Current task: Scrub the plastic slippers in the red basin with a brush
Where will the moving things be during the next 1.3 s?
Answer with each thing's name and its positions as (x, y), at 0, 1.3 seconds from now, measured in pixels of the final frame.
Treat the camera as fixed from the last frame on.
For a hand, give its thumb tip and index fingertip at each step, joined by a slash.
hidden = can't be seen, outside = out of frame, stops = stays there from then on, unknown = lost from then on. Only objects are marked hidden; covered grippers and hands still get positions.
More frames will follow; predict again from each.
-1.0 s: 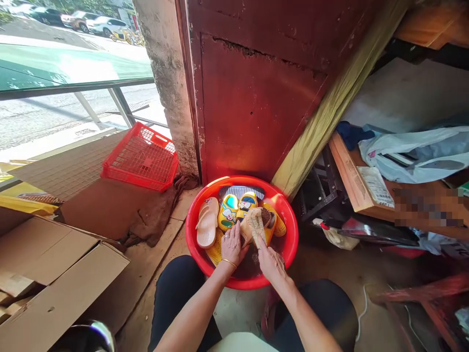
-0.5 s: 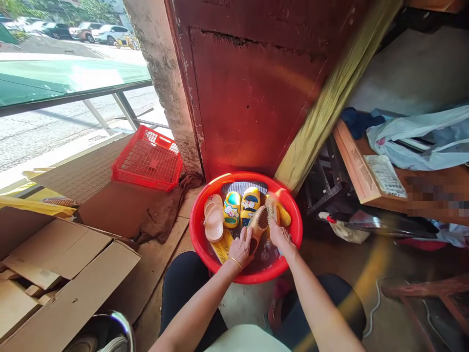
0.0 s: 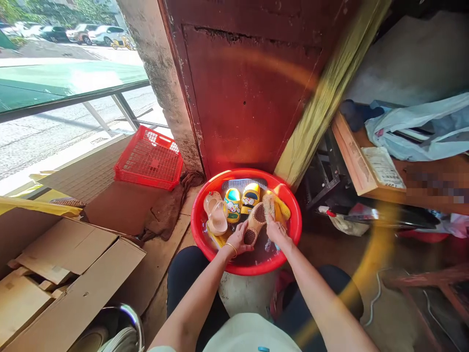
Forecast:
scrub brush with blue handle: (269, 209) (257, 230)
right hand: (271, 228)/(270, 214) (272, 245)/(263, 234)

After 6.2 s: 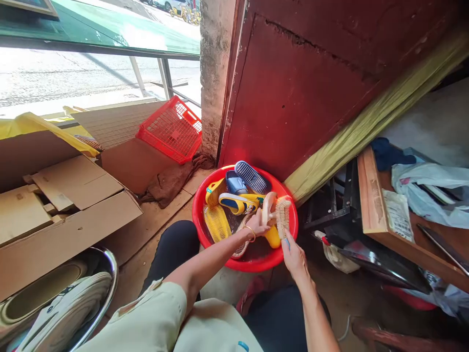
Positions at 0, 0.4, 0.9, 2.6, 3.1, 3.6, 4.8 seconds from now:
scrub brush with blue handle: (283, 223) (254, 215) (251, 216) hidden (243, 236) (221, 246) (237, 239)
yellow and navy cartoon slipper: (236, 203) (236, 203) (236, 203) (236, 220) (230, 214) (233, 209) (232, 213)
left hand: (269, 230)/(265, 211) (229, 225)/(222, 215) (231, 218)/(230, 214) (238, 221)/(239, 211) (227, 200)/(229, 199) (225, 204)/(229, 205) (225, 203)/(229, 207)
right hand: (286, 243)/(285, 229) (257, 232)/(256, 223) (253, 233)/(252, 224) unknown

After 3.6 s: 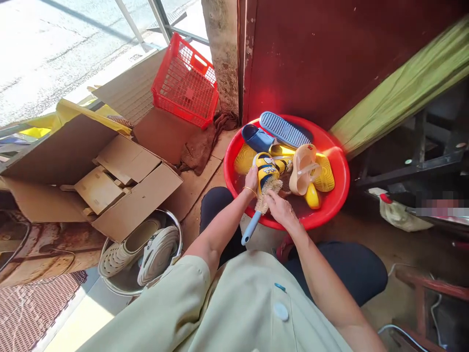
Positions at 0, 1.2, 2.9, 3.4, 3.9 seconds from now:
scrub brush with blue handle: (259, 210) (274, 203) (306, 197) (279, 180) (317, 165)
yellow and navy cartoon slipper: (267, 172) (266, 177) hidden (260, 177) (270, 193)
right hand: (266, 200)/(265, 194) (270, 190)/(275, 178) (308, 230)/(306, 212) (293, 209)/(290, 193) (320, 179)/(316, 172)

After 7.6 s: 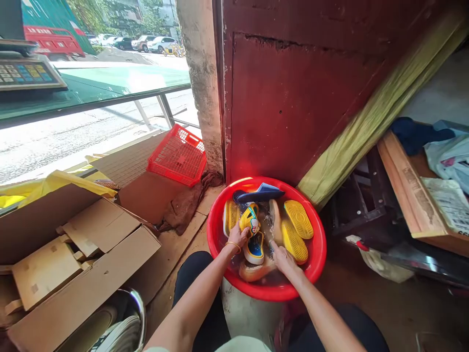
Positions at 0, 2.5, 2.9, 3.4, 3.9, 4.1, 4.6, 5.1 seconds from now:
scrub brush with blue handle: (269, 240) (282, 218) (287, 236) (276, 249) (286, 247) (285, 245) (292, 246) (305, 225)
yellow and teal cartoon slipper: (249, 220) (256, 223) (251, 229) (256, 240) (255, 239) (255, 238) stops
left hand: (247, 228)/(246, 225) (247, 222)/(250, 222) (245, 219)/(247, 213) (249, 221)/(255, 224) (252, 227)/(255, 227) (253, 226)/(255, 226) (250, 224)/(251, 223) (243, 224)/(243, 221)
right hand: (275, 254)/(270, 243) (293, 251)/(288, 237) (316, 259)/(304, 245) (287, 257)/(277, 248) (313, 260)/(301, 250) (311, 261)/(298, 251) (318, 259)/(305, 249) (329, 253)/(321, 239)

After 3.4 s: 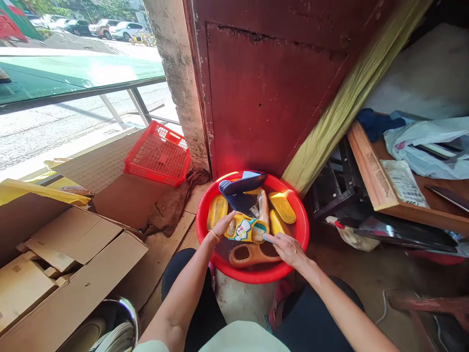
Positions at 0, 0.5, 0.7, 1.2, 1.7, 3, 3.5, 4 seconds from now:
scrub brush with blue handle: (264, 236) (274, 232) (273, 231) (279, 231) (289, 211) (269, 224) (275, 223) (252, 226)
navy blue slide slipper: (242, 184) (242, 184) (242, 184) (242, 184) (242, 184) (261, 190) (243, 206) (246, 206)
left hand: (237, 212)/(243, 214) (241, 218)/(243, 218) (241, 217)/(243, 216) (239, 215)/(240, 214) (232, 216)/(232, 213) (251, 205)/(249, 191) (239, 219)/(225, 207) (239, 217)/(239, 214)
right hand: (274, 241)/(265, 234) (298, 241)/(286, 234) (295, 242)/(284, 235) (302, 240)/(290, 232) (311, 232)/(304, 221) (282, 236)/(275, 235) (287, 233)/(284, 233) (265, 244)/(259, 238)

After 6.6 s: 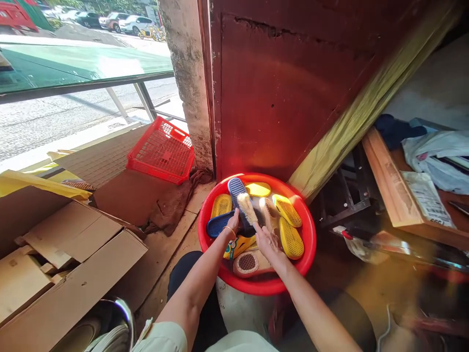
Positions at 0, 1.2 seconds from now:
left hand: (240, 209)/(248, 217) (251, 226)/(251, 219)

